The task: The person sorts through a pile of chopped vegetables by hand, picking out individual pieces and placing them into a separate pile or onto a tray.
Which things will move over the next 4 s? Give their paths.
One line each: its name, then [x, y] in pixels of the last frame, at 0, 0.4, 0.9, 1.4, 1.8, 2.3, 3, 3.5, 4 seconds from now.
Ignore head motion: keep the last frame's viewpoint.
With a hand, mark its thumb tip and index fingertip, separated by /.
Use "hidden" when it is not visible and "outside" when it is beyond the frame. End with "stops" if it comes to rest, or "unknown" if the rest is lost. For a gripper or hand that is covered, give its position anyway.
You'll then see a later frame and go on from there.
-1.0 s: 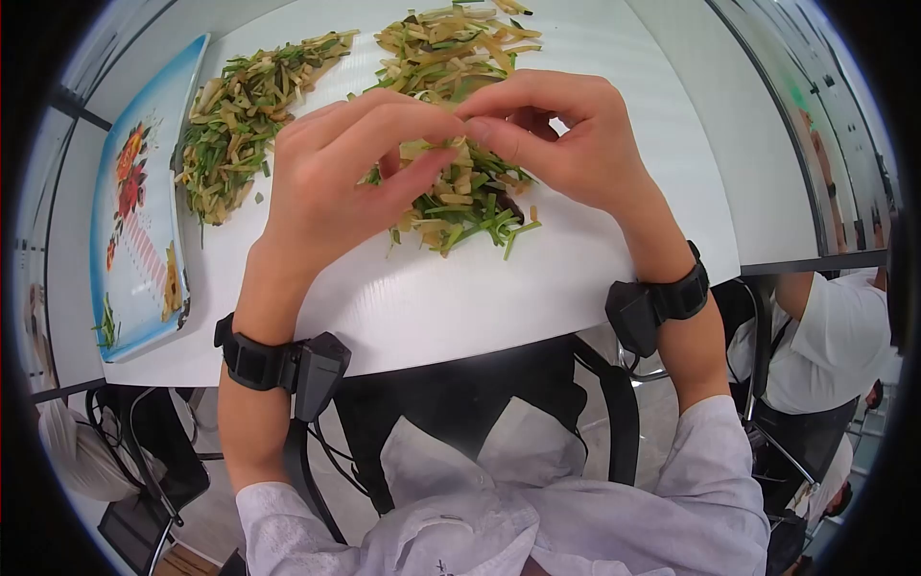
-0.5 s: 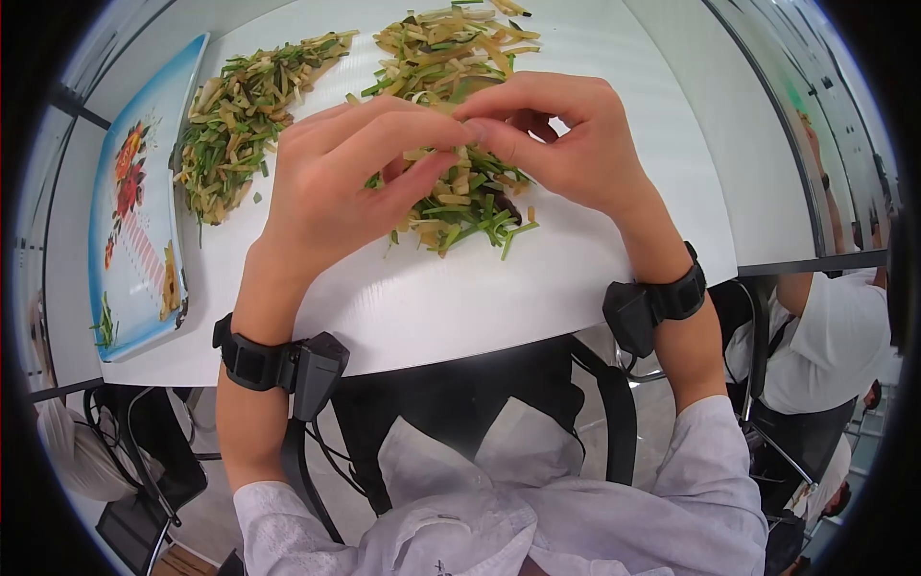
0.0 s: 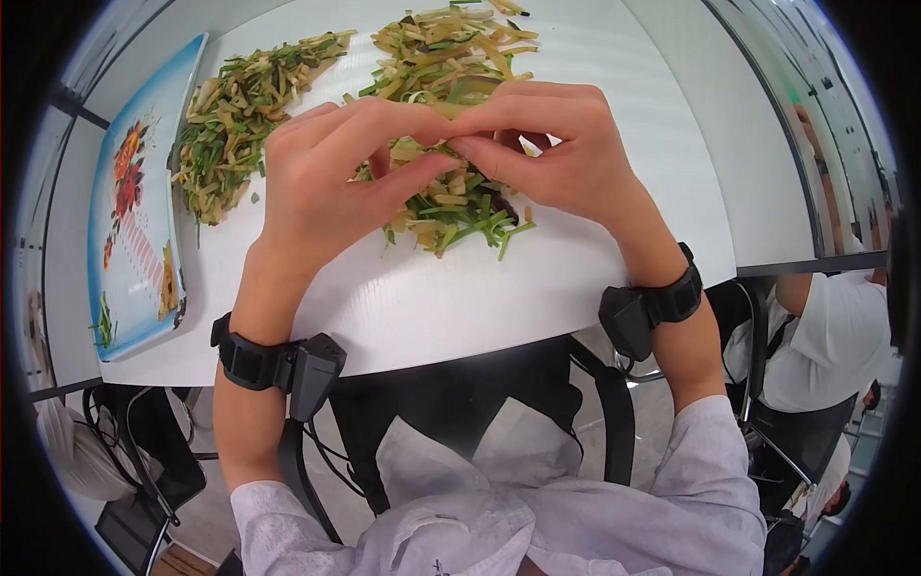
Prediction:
small green vegetable piece: hidden [450, 143] [454, 135] [452, 139] [451, 140] [440, 138] [95, 327] [101, 310] hidden
left hand: [436, 158]/[436, 134] [431, 146]/[426, 141] [431, 141]/[438, 124] [436, 150]/[440, 132] [435, 154]/[436, 135] [431, 149]/[434, 132] [92, 327]/[87, 315] [95, 300]/[89, 295] [117, 298]/[123, 260]
right hand: [463, 149]/[450, 133] [468, 157]/[449, 138] [473, 142]/[471, 131] [474, 146]/[472, 136] [473, 150]/[468, 135] [480, 132]/[481, 113] [498, 90]/[494, 84] [511, 83]/[509, 80] [505, 89]/[504, 85]

